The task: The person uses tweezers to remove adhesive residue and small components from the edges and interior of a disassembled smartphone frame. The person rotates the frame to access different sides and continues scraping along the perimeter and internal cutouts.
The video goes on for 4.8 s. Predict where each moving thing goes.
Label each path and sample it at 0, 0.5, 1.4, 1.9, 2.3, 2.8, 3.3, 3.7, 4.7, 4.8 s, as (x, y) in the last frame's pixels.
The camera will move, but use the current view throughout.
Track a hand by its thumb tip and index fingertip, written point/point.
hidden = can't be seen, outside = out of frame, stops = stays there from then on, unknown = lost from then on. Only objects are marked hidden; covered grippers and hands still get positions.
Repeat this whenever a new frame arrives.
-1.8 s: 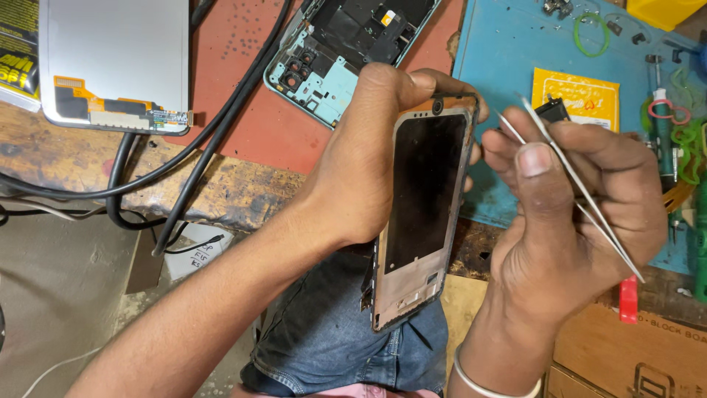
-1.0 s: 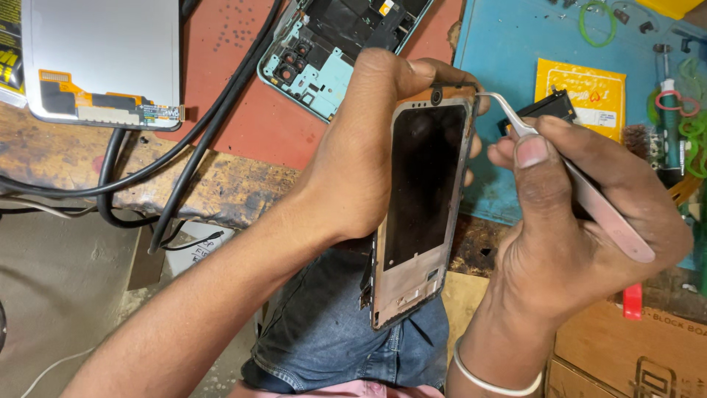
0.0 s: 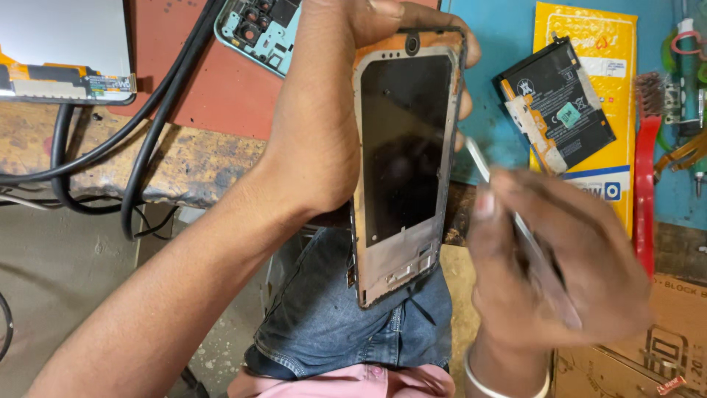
smartphone inner frame: (402, 168) (397, 166) (402, 156) (392, 152) (397, 152) (399, 157) (399, 158) (402, 161) (395, 162) (391, 159)
curved metal tweezers: (526, 237) (564, 294) (642, 91) (586, 50) (616, 66) (616, 61) (602, 65) (600, 96) (577, 208) (575, 182)
left hand: outside/(464, 44) outside/(457, 32) outside/(469, 31) outside/(470, 25) outside/(470, 26) outside/(464, 30) outside/(460, 30) (366, 2)/(453, 35) outside/(445, 39) outside/(444, 33)
right hand: (497, 199)/(517, 185) (526, 276)/(546, 255) (564, 93)/(596, 71) (506, 60)/(538, 32) (512, 40)/(543, 16) (514, 31)/(542, 20) (501, 30)/(531, 24) (492, 63)/(529, 53) (464, 176)/(497, 161) (464, 164)/(500, 151)

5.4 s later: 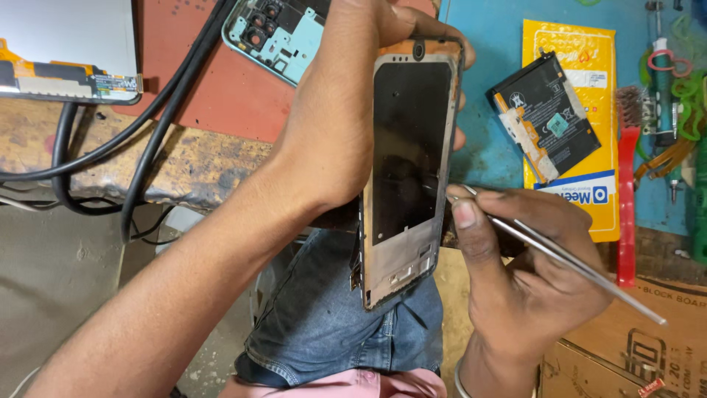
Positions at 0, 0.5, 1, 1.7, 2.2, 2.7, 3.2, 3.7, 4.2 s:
smartphone inner frame: (409, 174) (407, 158) (411, 115) (429, 314) (413, 352) (411, 331) (406, 333) (406, 329) (405, 260)
curved metal tweezers: (558, 253) (569, 326) (564, 301) (683, 288) (597, 277) (513, 284) (566, 290) (512, 335) (580, 307)
left hand: outside/(447, 42) outside/(454, 14) outside (164, 376)/(293, 283) (368, 233)/(455, 191) (363, 227)/(440, 214) (346, 233)/(435, 221) (328, 243)/(432, 229) (267, 269)/(355, 165)
right hand: (461, 218)/(492, 212) (482, 280)/(515, 274) (513, 254)/(529, 241) (573, 245)/(611, 249) (473, 256)/(498, 229) (468, 268)/(490, 221) (499, 260)/(491, 232) (521, 314)/(493, 292) (570, 298)/(554, 260)

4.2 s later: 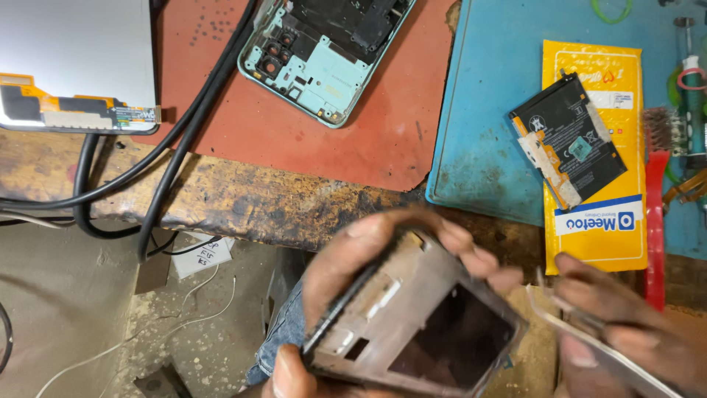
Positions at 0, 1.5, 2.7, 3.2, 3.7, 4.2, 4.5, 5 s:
smartphone inner frame: (420, 323) (522, 175) (530, 183) (501, 182) stops
curved metal tweezers: (613, 352) (538, 239) (527, 153) (506, 134) (508, 136) (514, 139) (513, 146) (510, 168)
left hand: (271, 336)/(368, 206) (394, 258)/(370, 76) (411, 262)/(329, 172) (397, 263)/(354, 174) (404, 263)/(357, 155) (410, 266)/(361, 148) stops
right hand: (602, 340)/(585, 297) (473, 217)/(504, 188) (435, 162)/(478, 131) (418, 153)/(471, 117) (418, 155)/(471, 117) (416, 167)/(460, 130) (415, 166)/(466, 128) (417, 190)/(459, 149)

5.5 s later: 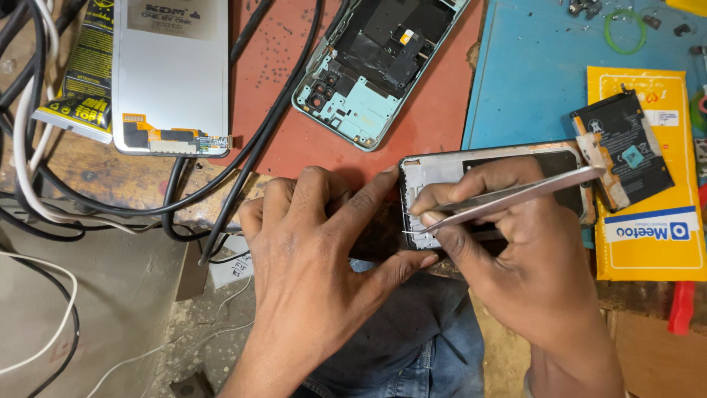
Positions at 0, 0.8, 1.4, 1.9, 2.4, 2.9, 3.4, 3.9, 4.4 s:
smartphone inner frame: (497, 196) (542, 176) (548, 166) (688, 119) (634, 189) (610, 193) (586, 195) (577, 192) (462, 212)
curved metal tweezers: (508, 199) outside (673, 279) outside outside outside outside outside (517, 385)
left hand: (425, 263)/(384, 170) (489, 218)/(405, 139) (564, 231)/(469, 120) (529, 181)/(512, 39) (565, 205)/(548, 72) (525, 194)/(508, 68) (511, 183)/(489, 55) (500, 178)/(475, 51) (384, 267)/(344, 125)
right hand: (440, 218)/(471, 183) (664, 256)/outside (555, 232)/(649, 258) outside (680, 241)/outside (669, 247)/outside (648, 251)/outside (627, 256)/outside (479, 257)/(538, 318)

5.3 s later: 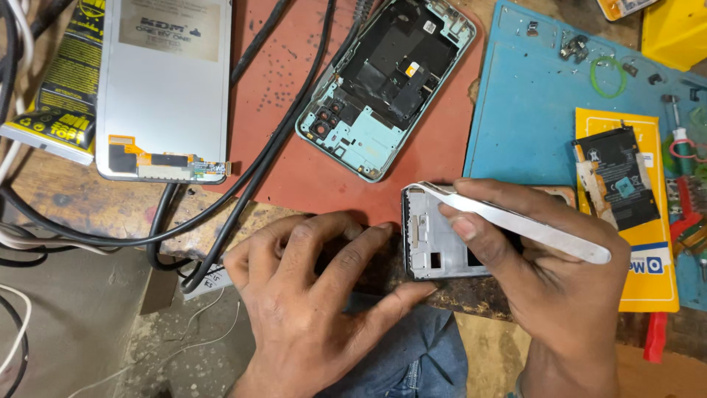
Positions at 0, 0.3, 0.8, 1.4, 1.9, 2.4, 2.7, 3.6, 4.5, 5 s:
smartphone inner frame: (490, 230) (490, 228) (490, 229) (494, 231) (495, 231) (496, 235) (512, 238) (513, 237) stops
curved metal tweezers: (514, 223) (523, 203) (534, 161) (509, 212) (508, 211) (521, 179) (516, 188) (522, 186) (512, 199) (512, 199)
left hand: (426, 290)/(381, 228) (432, 291)/(390, 227) (431, 290)/(390, 226) (435, 294)/(392, 226) (439, 294)/(394, 226) (441, 294)/(398, 226) (443, 292)/(404, 226) (440, 287)/(396, 230) (446, 292)/(405, 226) (445, 289)/(404, 223)
right hand: (468, 224)/(475, 192) (450, 201)/(463, 187) (449, 198)/(519, 139) (449, 211)/(464, 187) (437, 208)/(461, 184) (446, 199)/(496, 167) (442, 205)/(491, 171) (452, 198)/(508, 171) (440, 202)/(489, 180) (438, 203)/(465, 186)

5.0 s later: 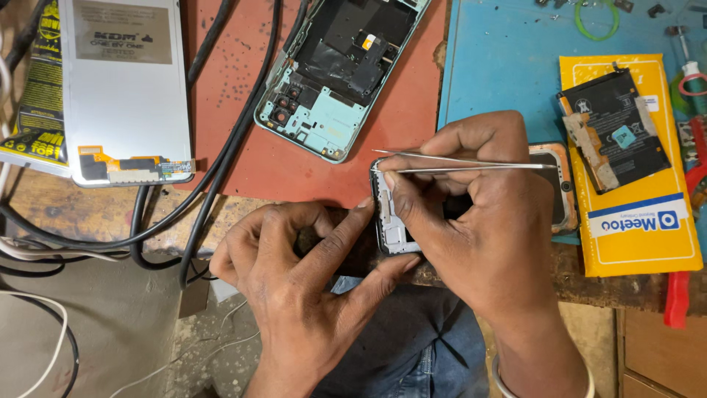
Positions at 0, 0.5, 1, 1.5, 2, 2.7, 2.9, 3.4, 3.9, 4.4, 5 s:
curved metal tweezers: (466, 165) (473, 162) (474, 161) (471, 169) (486, 203) (476, 165) (475, 179) (477, 195) (483, 185) (472, 173) (473, 181)
left hand: (409, 266)/(360, 203) (408, 266)/(360, 204) (408, 263)/(361, 203) (409, 265)/(363, 205) (410, 266)/(363, 207) (408, 264)/(368, 222) stops
right hand: (390, 179)/(415, 157) (397, 173)/(448, 147) (399, 177)/(443, 150) (395, 179)/(442, 154) (401, 199)/(441, 168) (408, 192)/(436, 161) (401, 196)/(427, 164) (394, 196)/(420, 167) (407, 203)/(436, 176) (400, 188)/(430, 160) (403, 201)/(427, 170)

